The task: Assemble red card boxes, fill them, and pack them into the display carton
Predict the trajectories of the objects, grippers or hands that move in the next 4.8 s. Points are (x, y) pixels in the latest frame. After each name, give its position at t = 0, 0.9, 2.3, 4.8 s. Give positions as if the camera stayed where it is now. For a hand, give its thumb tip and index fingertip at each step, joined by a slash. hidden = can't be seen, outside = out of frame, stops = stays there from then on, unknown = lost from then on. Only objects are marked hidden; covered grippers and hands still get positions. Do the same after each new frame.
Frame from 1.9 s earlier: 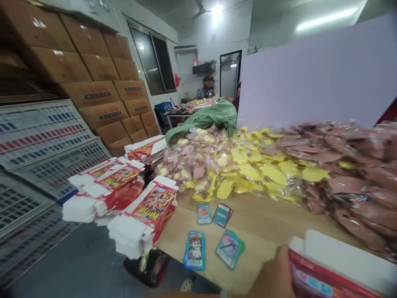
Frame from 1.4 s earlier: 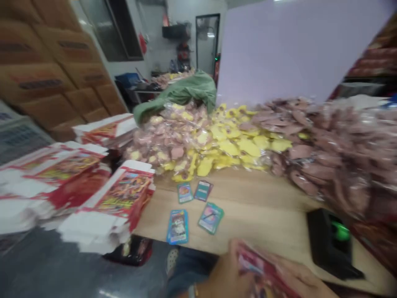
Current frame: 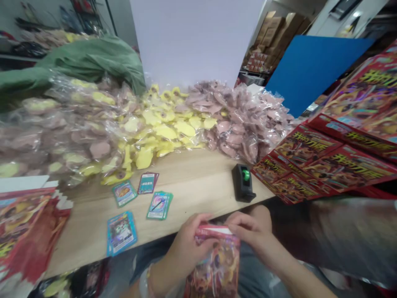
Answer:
red card box: (214, 263) (216, 186) (204, 194) (167, 154)
trading cards: hidden hidden (159, 203) (180, 128)
left hand: (212, 239)/(212, 218) (215, 185)/(215, 181) (122, 239)/(132, 234) (174, 152)/(160, 136)
right hand: (230, 230)/(230, 238) (247, 194)/(247, 206) (156, 215)/(154, 219) (185, 127)/(184, 130)

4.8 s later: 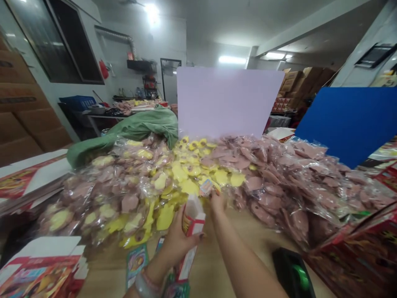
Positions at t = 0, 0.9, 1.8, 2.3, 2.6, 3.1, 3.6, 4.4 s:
red card box: (192, 232) (213, 279) outside outside outside outside outside outside
trading cards: (206, 187) (243, 277) hidden hidden hidden hidden hidden hidden
left hand: (200, 233)/(186, 204) outside/(228, 245) outside outside outside outside outside outside/(269, 285)
right hand: (211, 187)/(210, 188) (245, 281)/(235, 275) outside outside outside outside outside outside

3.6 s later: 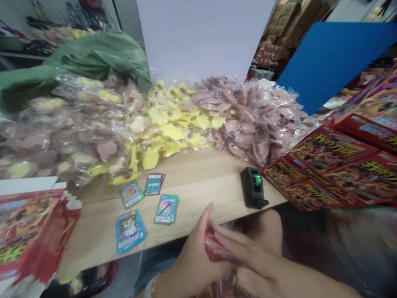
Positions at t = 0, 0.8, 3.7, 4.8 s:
red card box: (225, 261) (235, 189) hidden hidden
red card box: hidden hidden (236, 245) (224, 250)
left hand: (233, 272)/(210, 208) (230, 193)/(235, 180) (236, 241)/(229, 228) (219, 230)/(233, 217)
right hand: (233, 278)/(211, 241) (265, 208)/(268, 218) (264, 218)/(240, 212) (273, 223)/(268, 201)

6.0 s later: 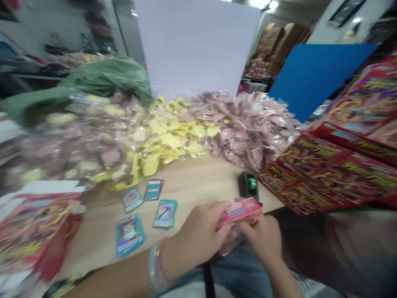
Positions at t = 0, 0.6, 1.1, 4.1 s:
red card box: (239, 219) (211, 205) (211, 205) (222, 264)
trading cards: hidden (164, 216) (171, 218) hidden
left hand: (227, 223)/(235, 212) (128, 253)/(140, 241) (152, 219)/(156, 218) (215, 257)/(209, 244)
right hand: (232, 219)/(236, 205) (163, 232)/(156, 224) (182, 206)/(181, 202) (237, 247)/(223, 231)

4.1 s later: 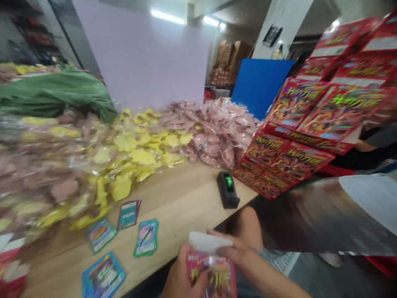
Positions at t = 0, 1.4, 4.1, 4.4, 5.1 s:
red card box: (211, 272) (213, 205) hidden hidden hidden
red card box: hidden hidden (259, 210) (228, 249) (217, 274)
left hand: (202, 267)/(195, 255) (206, 210)/(211, 198) (264, 196)/(240, 175) (220, 243)/(215, 235) (211, 258)/(195, 221)
right hand: (218, 250)/(205, 237) (233, 193)/(233, 196) unknown

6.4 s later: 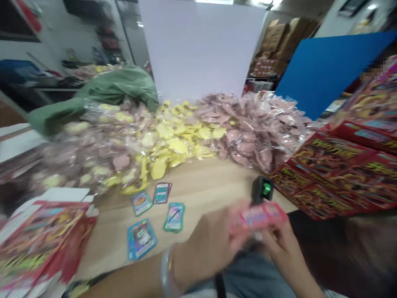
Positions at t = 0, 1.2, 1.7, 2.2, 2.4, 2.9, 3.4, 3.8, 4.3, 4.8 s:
red card box: (257, 222) (215, 204) (211, 204) (203, 190) (200, 184) (203, 194) (228, 229) (236, 261) (233, 272) (224, 191)
trading cards: hidden (171, 222) (178, 142) (174, 145) (223, 161) (229, 183) hidden hidden hidden hidden
bagged yellow toy: hidden hidden hidden (185, 137) (206, 157) hidden hidden hidden hidden hidden
left hand: (236, 219)/(236, 193) (139, 236)/(144, 223) (202, 197)/(205, 185) unknown

